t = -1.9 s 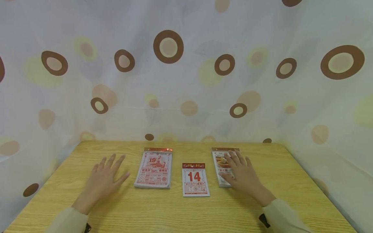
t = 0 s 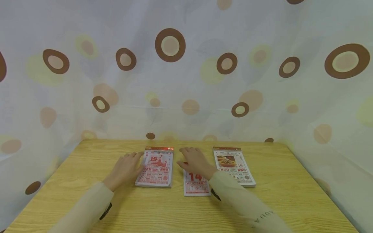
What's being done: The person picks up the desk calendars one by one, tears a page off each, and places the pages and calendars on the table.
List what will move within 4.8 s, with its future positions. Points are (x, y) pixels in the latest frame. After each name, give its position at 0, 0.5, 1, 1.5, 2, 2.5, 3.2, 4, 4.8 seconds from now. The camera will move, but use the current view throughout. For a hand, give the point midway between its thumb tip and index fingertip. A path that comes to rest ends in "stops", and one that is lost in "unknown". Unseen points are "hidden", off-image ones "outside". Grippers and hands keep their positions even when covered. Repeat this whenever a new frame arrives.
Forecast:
left hand: (150, 157) (153, 150) (156, 148) (155, 149) (156, 149) (156, 149) (156, 148) (154, 145) (152, 142)
right hand: (183, 154) (179, 150) (176, 150) (176, 151) (175, 152) (174, 152) (173, 149) (173, 144) (172, 142)

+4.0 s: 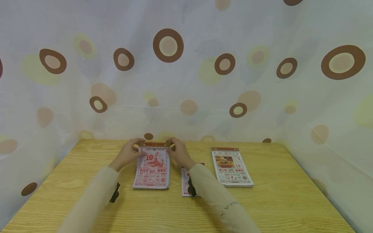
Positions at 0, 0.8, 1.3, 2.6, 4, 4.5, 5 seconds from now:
large red-printed tear-off calendar: (153, 166) (152, 165) (152, 164) (168, 156) (180, 157) (180, 155) (179, 153)
left hand: (152, 146) (150, 142) (149, 140) (165, 134) (175, 133) (174, 131) (173, 128)
right hand: (171, 144) (170, 142) (170, 141) (188, 133) (200, 132) (204, 127) (198, 132)

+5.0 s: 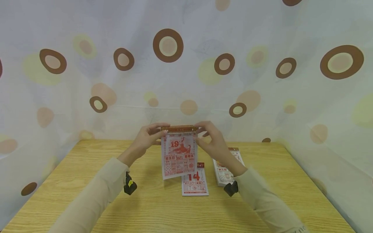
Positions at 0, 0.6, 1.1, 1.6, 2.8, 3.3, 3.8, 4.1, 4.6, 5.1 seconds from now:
right hand: (198, 132) (186, 151) (179, 163) (176, 169) (178, 170) (179, 169) (183, 164) (187, 160) (192, 155) (199, 151)

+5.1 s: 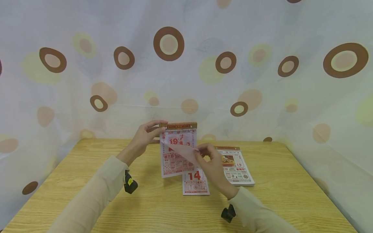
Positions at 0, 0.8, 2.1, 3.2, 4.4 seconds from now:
thin calendar page numbered 19: (182, 149) (186, 146) (187, 145) (194, 145) (199, 143)
right hand: (200, 150) (206, 147) (209, 146) (217, 141) (222, 139)

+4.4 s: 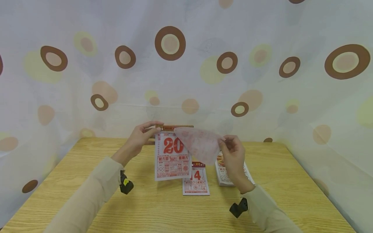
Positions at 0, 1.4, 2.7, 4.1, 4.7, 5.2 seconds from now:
thin calendar page numbered 19: (199, 143) (200, 142) (201, 144) (205, 138) (207, 138) (212, 135)
right hand: (223, 139) (220, 140) (220, 139) (227, 136) (230, 135) (235, 135)

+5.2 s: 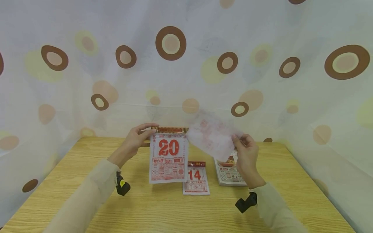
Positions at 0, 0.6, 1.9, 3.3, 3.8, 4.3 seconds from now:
large red-printed tear-off calendar: (169, 155) (169, 156) (162, 154) (158, 147) stops
thin calendar page numbered 19: (212, 135) (212, 134) (222, 135) (196, 149) (179, 159) (171, 165)
left hand: (163, 127) (163, 127) (156, 126) (154, 122) (156, 123) (156, 126)
right hand: (235, 135) (236, 134) (241, 134) (215, 143) (200, 150) (190, 154)

